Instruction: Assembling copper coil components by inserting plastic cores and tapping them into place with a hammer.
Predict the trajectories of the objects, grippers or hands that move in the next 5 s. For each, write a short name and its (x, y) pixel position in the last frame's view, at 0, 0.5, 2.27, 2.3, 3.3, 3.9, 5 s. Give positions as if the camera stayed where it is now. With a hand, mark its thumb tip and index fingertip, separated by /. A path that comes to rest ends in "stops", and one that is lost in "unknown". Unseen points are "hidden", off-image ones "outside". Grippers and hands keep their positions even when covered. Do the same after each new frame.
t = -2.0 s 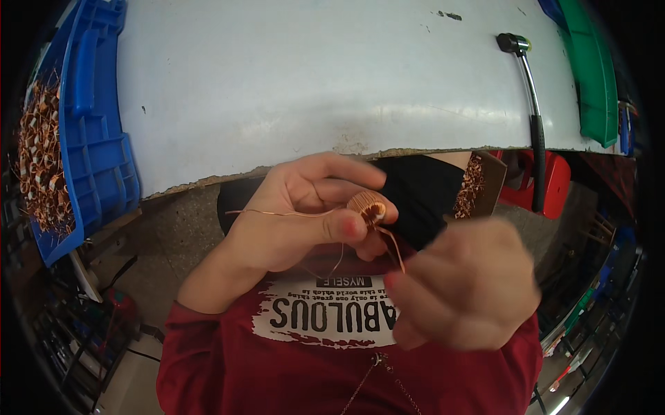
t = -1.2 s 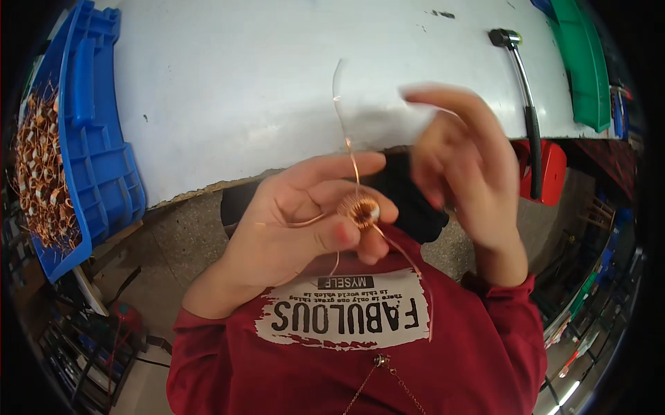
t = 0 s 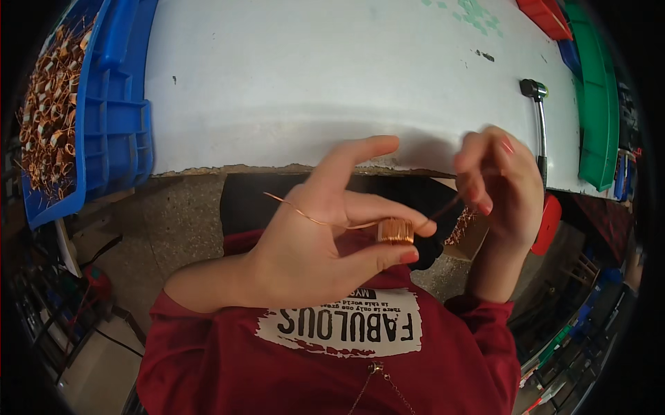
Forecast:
copper-wound ring coil: (395, 231) (395, 255) (328, 153) (330, 155) (356, 148) (412, 206) (381, 158)
left hand: (396, 258)/(395, 141) (372, 274)/(373, 156) (326, 152)/(345, 94) (323, 151)/(343, 94) (375, 171)/(356, 71) (413, 220)/(418, 199) (378, 168)/(402, 154)
right hand: (508, 131)/(464, 148) (373, 261)/(396, 257) (317, 247)/(311, 234) (316, 247)/(310, 234) (417, 203)/(416, 188) (446, 178)/(431, 195) (495, 39)/(496, 33)

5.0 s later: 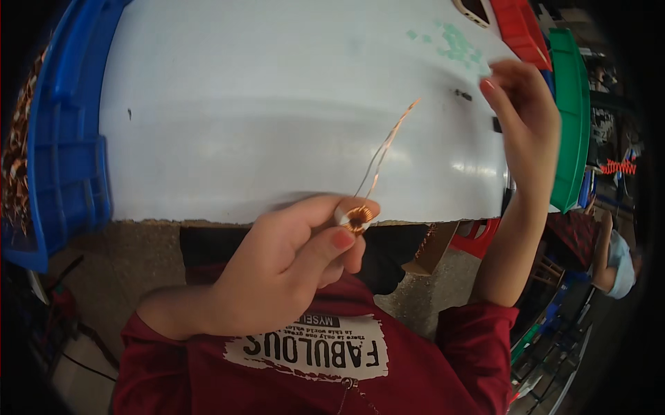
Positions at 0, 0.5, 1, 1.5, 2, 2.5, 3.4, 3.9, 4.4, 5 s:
copper-wound ring coil: (355, 216) (365, 226) (368, 229) (371, 230) (364, 228) (341, 242) (318, 219) (340, 198) (345, 198) (348, 193)
small mallet with black handle: (506, 192) (506, 192) (506, 192) (506, 192) (506, 192) (506, 192) (432, 256) (451, 234) (441, 233) (490, 247)
small pale green plastic insert: hidden (379, 244) (375, 243) (372, 243) (361, 244) (349, 244) (324, 221) (339, 210) (354, 199) (358, 195)
left hand: (352, 230)/(376, 210) (357, 246)/(377, 224) (361, 252)/(380, 228) (345, 258)/(369, 231) (331, 256)/(360, 236) (333, 263)/(345, 274) (302, 242)/(318, 254) (340, 219)/(360, 236) (350, 218)/(363, 233) (352, 223)/(371, 219)
right hand: (487, 86)/(489, 79) (386, 258)/(389, 252) (389, 253)/(385, 247) (380, 252)/(373, 249) (377, 241)/(370, 244) (520, 185)/(537, 174) (408, 279)/(421, 273) (444, 249)/(456, 270) (471, 248)/(469, 263) (515, 242)/(487, 270)

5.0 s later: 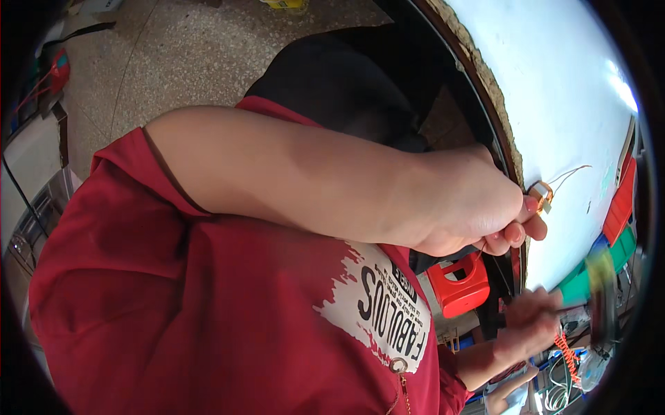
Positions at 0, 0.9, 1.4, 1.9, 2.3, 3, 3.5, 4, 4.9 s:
copper-wound ring coil: (540, 197) (526, 188) hidden hidden hidden hidden hidden hidden hidden
small mallet with black handle: (561, 309) (533, 274) (550, 273) (543, 266) (539, 263) (551, 271) (558, 276) stops
left hand: (528, 220)/(531, 228) (516, 203)/(510, 216) (587, 306)/(615, 295) unknown
right hand: (561, 317)/(527, 321) (534, 278)/(512, 283) (536, 267)/(515, 268) (525, 263)/(506, 261) (530, 259)/(516, 254) (606, 215)/(611, 220) unknown

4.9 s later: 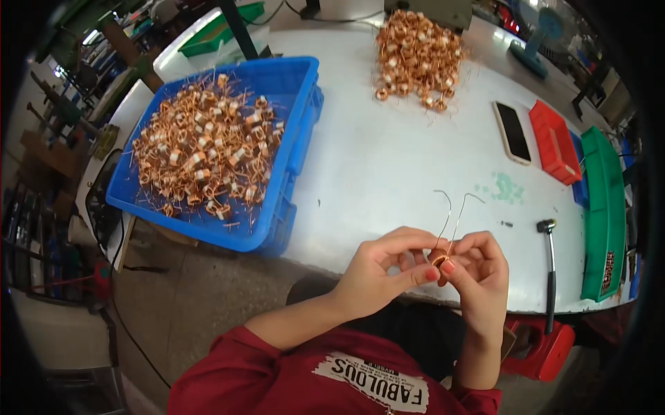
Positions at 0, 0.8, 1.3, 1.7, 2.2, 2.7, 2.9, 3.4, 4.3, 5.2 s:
copper-wound ring coil: (442, 264) (399, 257) (399, 264) (408, 306) (408, 290) (409, 320) (408, 321) (394, 285) (395, 280) (416, 327)
left hand: (427, 269)/(434, 241) (394, 262)/(402, 238) (393, 265)/(406, 245) (403, 309)/(423, 295) (405, 301)/(421, 285) (398, 323)/(406, 317) (397, 324)/(411, 316) (392, 296)/(406, 270) (399, 290)/(409, 270) (421, 335)/(403, 320)
right hand: (438, 264)/(455, 240) (415, 283)/(421, 270) (412, 307)/(415, 293) (440, 266)/(441, 261) (401, 356)/(398, 347) (423, 237)/(409, 265) (416, 248)/(401, 270) (399, 320)/(403, 305) (399, 311)/(397, 293) (443, 292)/(430, 312)

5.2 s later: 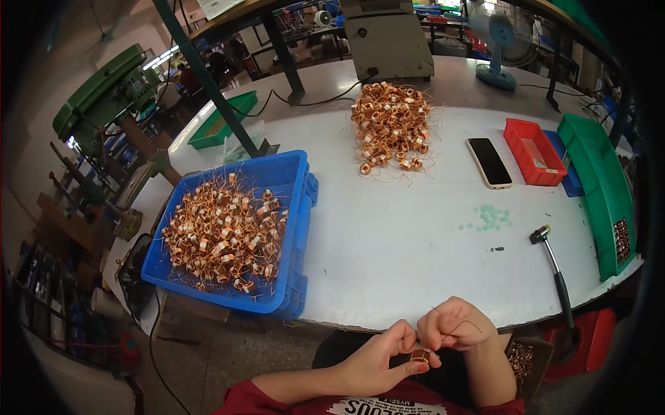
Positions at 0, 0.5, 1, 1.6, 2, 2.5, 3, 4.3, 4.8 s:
copper-wound ring coil: (420, 357) (416, 355) (414, 340) (387, 304) (387, 290) (433, 327) (428, 341) (406, 325) (409, 319)
left hand: (427, 364)/(408, 353) (419, 364)/(400, 353) (420, 347)/(403, 334) (385, 301)/(396, 286) (392, 290)/(390, 269) (437, 332)/(442, 307) (428, 351)/(430, 351) (409, 329)/(420, 328) (406, 325)/(422, 319)
right hand: (438, 324)/(429, 342) (473, 334)/(458, 351) (453, 290)/(437, 311) (417, 343)/(410, 336) (411, 340)/(406, 333) (449, 315)/(442, 328) (510, 262)/(498, 283) (491, 230)/(491, 228) (495, 239)/(495, 235)

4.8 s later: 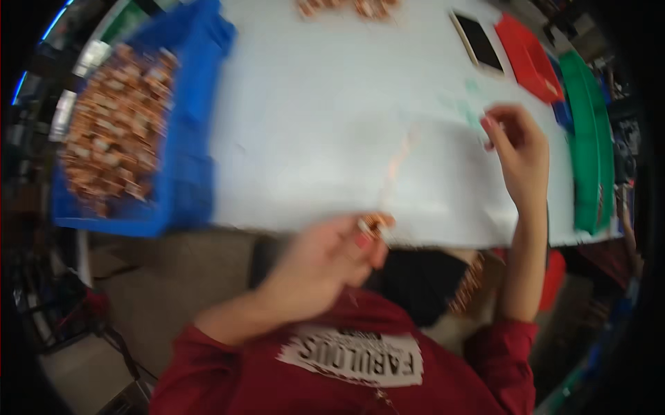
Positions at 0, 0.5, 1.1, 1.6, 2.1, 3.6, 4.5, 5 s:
copper-wound ring coil: (373, 225) (395, 235) (392, 235) (393, 234) (400, 237) (390, 238) (400, 229) (397, 230)
small mallet with black handle: (544, 201) (544, 201) (544, 201) (544, 201) (544, 201) (470, 265) (505, 259) (482, 263)
small pale green plastic insert: hidden (408, 243) (396, 240) hidden hidden (398, 241) (405, 229) hidden
left hand: (370, 237)/(391, 227) (388, 249)/(405, 232) (388, 252)/(405, 237) (385, 253)/(400, 238) (403, 262)/(405, 246) (386, 247)/(398, 260) (398, 244)/(409, 256) (397, 246)/(410, 257)
right hand: (489, 136)/(489, 130) (417, 255)/(422, 245) (410, 249)/(399, 242) (402, 253)/(393, 240) (533, 201)/(546, 181) (470, 277)/(481, 285) (484, 269)/(497, 264) (490, 269)/(500, 268)

